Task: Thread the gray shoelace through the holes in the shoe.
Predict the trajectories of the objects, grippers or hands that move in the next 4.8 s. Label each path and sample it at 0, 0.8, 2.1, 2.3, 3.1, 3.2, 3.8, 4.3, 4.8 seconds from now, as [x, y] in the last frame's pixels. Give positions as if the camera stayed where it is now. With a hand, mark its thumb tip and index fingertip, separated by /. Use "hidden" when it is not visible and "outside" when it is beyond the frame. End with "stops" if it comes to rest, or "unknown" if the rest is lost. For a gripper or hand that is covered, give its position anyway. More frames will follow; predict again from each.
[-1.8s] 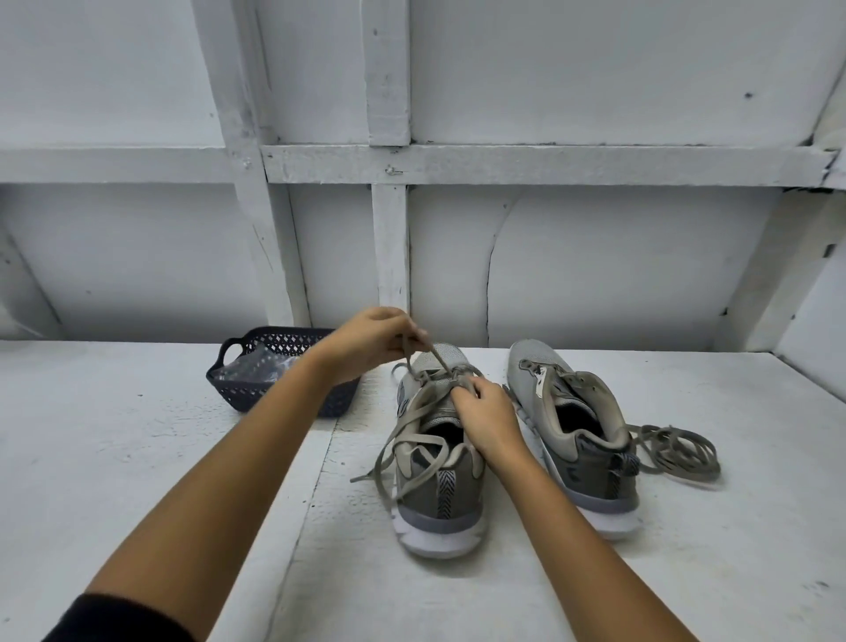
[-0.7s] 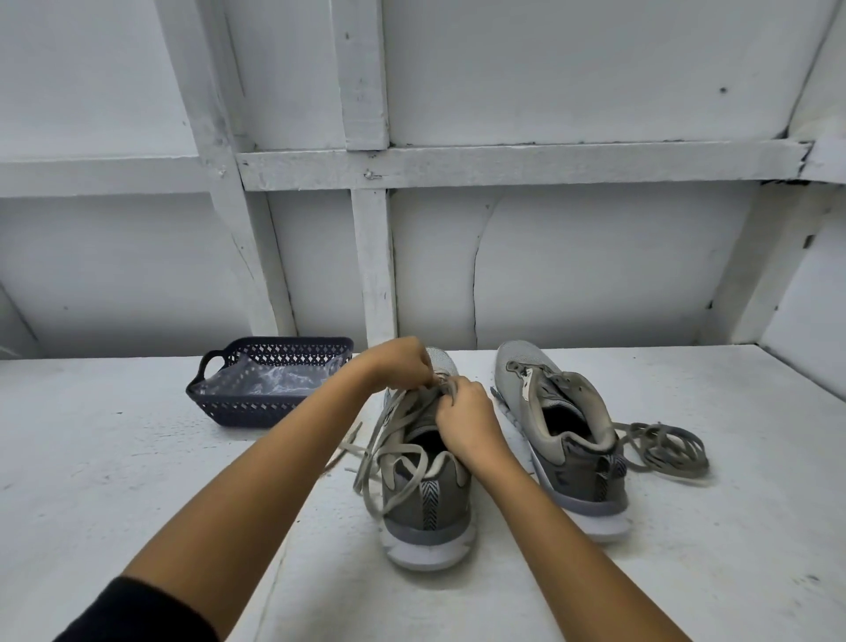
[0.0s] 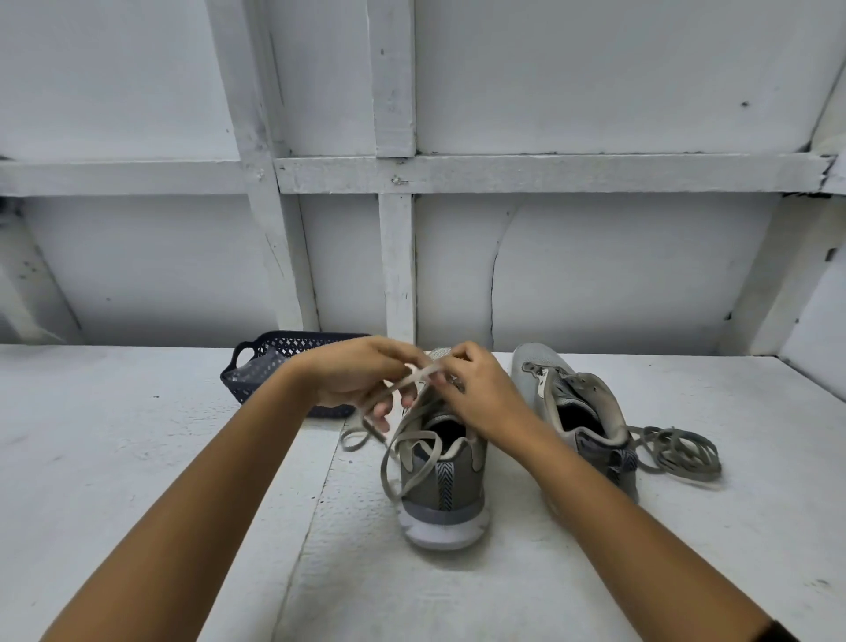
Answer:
gray shoelace: [410, 404] [404, 427] [409, 371] [411, 378] [417, 382] [417, 383] [421, 377] [430, 372] [448, 379]
left hand: [408, 376]/[440, 389] [382, 358]/[383, 374] [399, 338]/[414, 337] [399, 343]/[409, 339] [417, 373]/[420, 371] [416, 370]/[419, 369] [424, 374]/[428, 394] [433, 378]/[441, 381] [426, 376]/[442, 377]
right hand: [427, 374]/[427, 368] [452, 396]/[435, 391] [441, 266]/[427, 279] [426, 315]/[422, 326] [435, 383]/[440, 381] [435, 384]/[437, 382] [430, 384]/[430, 386] [465, 349]/[455, 347] [458, 351]/[463, 363]

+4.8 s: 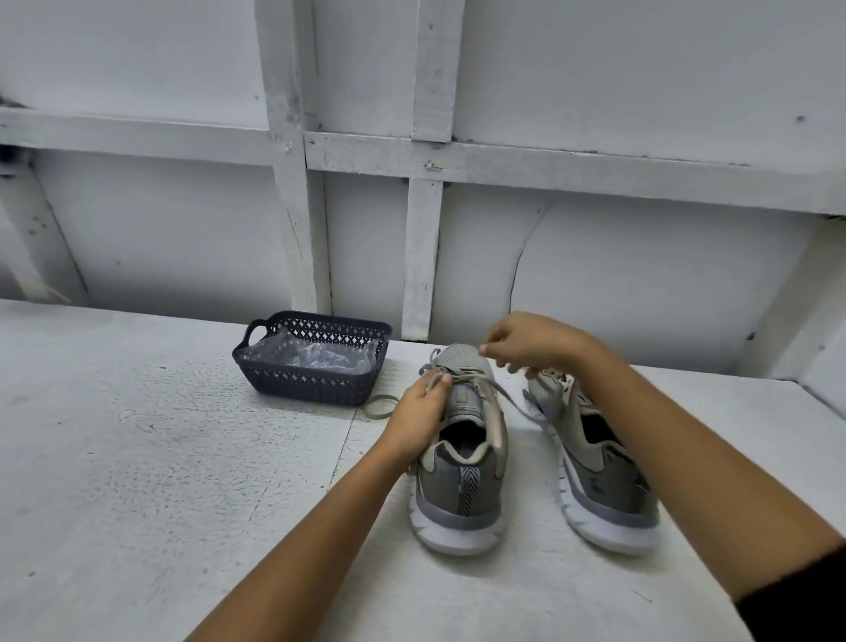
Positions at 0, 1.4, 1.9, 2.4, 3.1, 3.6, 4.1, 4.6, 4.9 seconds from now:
gray shoelace: [473, 379] [473, 387] [481, 360] [506, 334] [484, 333] [490, 369] [482, 369] stops
left hand: [447, 373]/[463, 375] [447, 372]/[462, 378] [454, 372]/[448, 368] [509, 320]/[520, 333] [460, 234]/[471, 245] [492, 370]/[479, 384] [463, 391]/[461, 383] [459, 383]/[474, 384] [473, 387]/[476, 398]
right hand: [484, 350]/[486, 362] [472, 395]/[480, 399] [492, 313]/[491, 334] [520, 248]/[503, 252] [495, 380]/[484, 374] [497, 365]/[494, 360] [489, 372]/[494, 373] [475, 378]/[483, 381] [483, 362]/[477, 397]

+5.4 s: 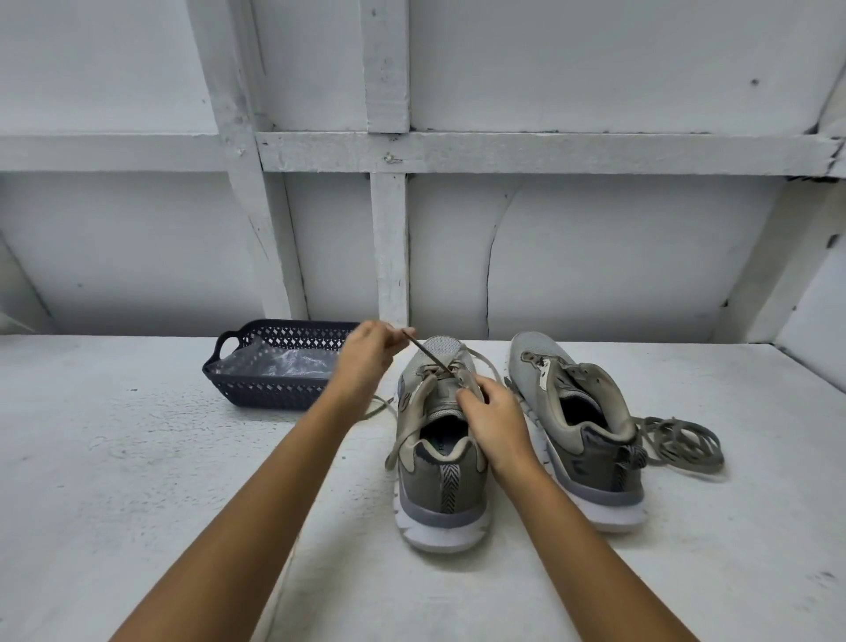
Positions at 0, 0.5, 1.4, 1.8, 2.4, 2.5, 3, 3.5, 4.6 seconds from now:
gray shoelace: [439, 368] [447, 371] [422, 382] [411, 405] [410, 395] [410, 393] [411, 378] [424, 433] [421, 370]
left hand: [388, 334]/[401, 338] [427, 358]/[424, 355] [413, 344]/[398, 368] [447, 370]/[432, 371] [445, 365]/[433, 388] [443, 359]/[433, 384] [404, 381]/[429, 385] [414, 424]/[395, 441] [420, 329]/[431, 332]
right hand: [457, 390]/[455, 394] [459, 392]/[452, 400] [460, 394]/[454, 404] [462, 395]/[455, 407] [468, 391]/[462, 401] [467, 389]/[457, 390] [435, 355]/[422, 352] [486, 399]/[461, 421] [428, 246]/[412, 272]

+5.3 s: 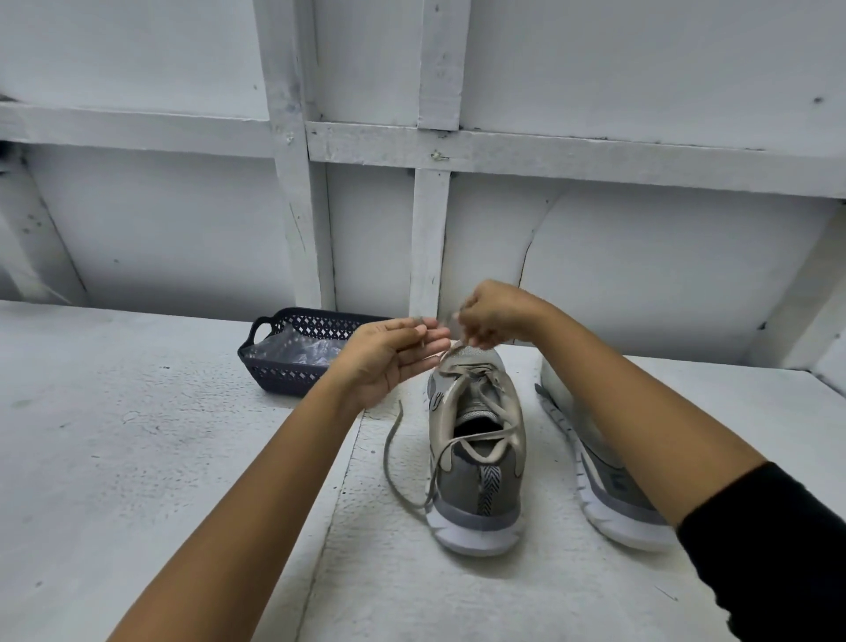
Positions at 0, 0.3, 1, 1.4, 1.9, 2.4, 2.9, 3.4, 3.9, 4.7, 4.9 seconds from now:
gray shoelace: [456, 367] [448, 367] [451, 368] [454, 367] [462, 371] [479, 366] [489, 378] [478, 371] [485, 393] [490, 402] [499, 392]
left hand: [427, 332]/[441, 326] [435, 357]/[444, 350] [448, 368]/[452, 362] [451, 369]/[456, 363] [465, 352]/[464, 391] [464, 363]/[474, 374] [455, 360]/[473, 370] [454, 354]/[473, 374] [453, 355]/[475, 390] [449, 351]/[470, 363] [454, 354]/[468, 368]
right hand: [456, 322]/[460, 333] [450, 360]/[478, 371] [465, 385]/[464, 385] [470, 382]/[463, 387] [455, 377]/[462, 385] [499, 345]/[490, 347] [494, 339]/[493, 356] [492, 330]/[496, 337] [466, 371]/[486, 382] [496, 423]/[499, 434] [495, 377]/[500, 398]

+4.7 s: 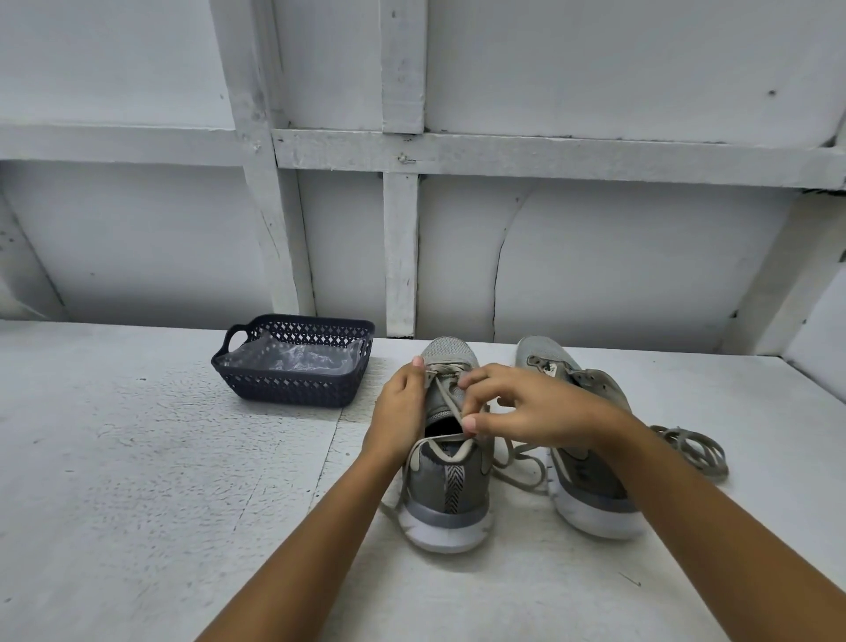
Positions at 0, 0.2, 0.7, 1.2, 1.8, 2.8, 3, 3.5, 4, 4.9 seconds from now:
gray shoelace: [453, 400] [461, 390] [473, 324] [455, 341] [456, 364] [459, 352] [460, 352] [457, 353] [455, 360] [457, 373]
left hand: [417, 351]/[438, 362] [422, 354]/[438, 367] [497, 347]/[496, 364] [426, 263]/[441, 273] [451, 323]/[439, 347] [453, 383]/[455, 372] [452, 383]/[454, 372] [453, 377]/[456, 371] [460, 380]/[459, 393] [455, 368]/[448, 367]
right hand: [459, 420]/[462, 431] [457, 375]/[461, 395] [474, 241]/[465, 238] [459, 328]/[442, 341] [498, 335]/[498, 330] [473, 365]/[477, 366] [470, 367]/[475, 369] [459, 371]/[464, 373] [451, 363]/[446, 377] [470, 381]/[469, 372]

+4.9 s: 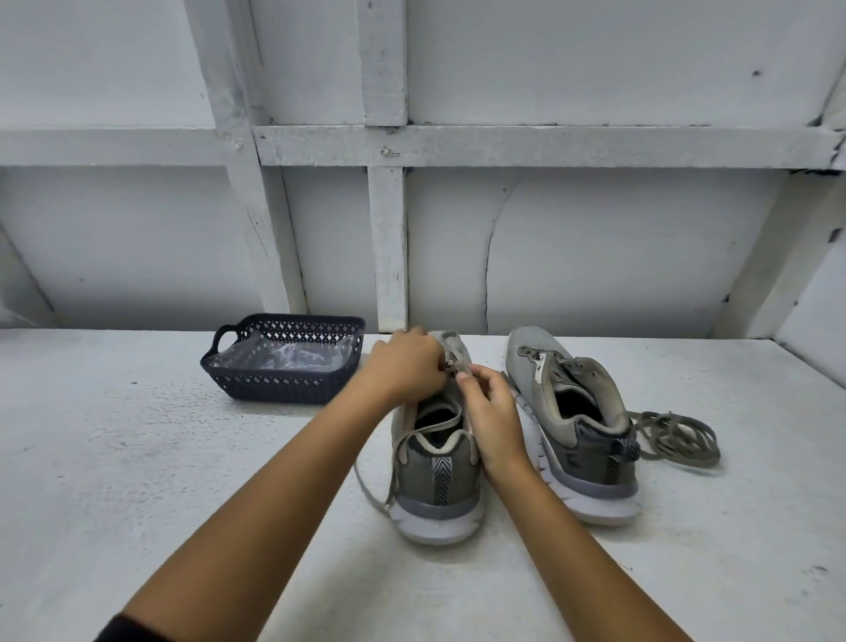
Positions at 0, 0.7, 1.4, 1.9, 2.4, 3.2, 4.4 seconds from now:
gray shoelace: [447, 367] [398, 373] [406, 394] [402, 402] [441, 381] [443, 381] [446, 390]
left hand: [445, 362]/[438, 360] [360, 343]/[349, 354] [446, 368]/[436, 377] [448, 367]/[431, 388] [443, 388]/[430, 405] [447, 385]/[440, 395] [459, 395]/[453, 421]
right hand: [459, 374]/[459, 365] [459, 369]/[460, 366] [458, 375]/[454, 361] [457, 373]/[453, 349] [462, 347]/[450, 375] [462, 362]/[452, 363] [458, 378]/[431, 366]

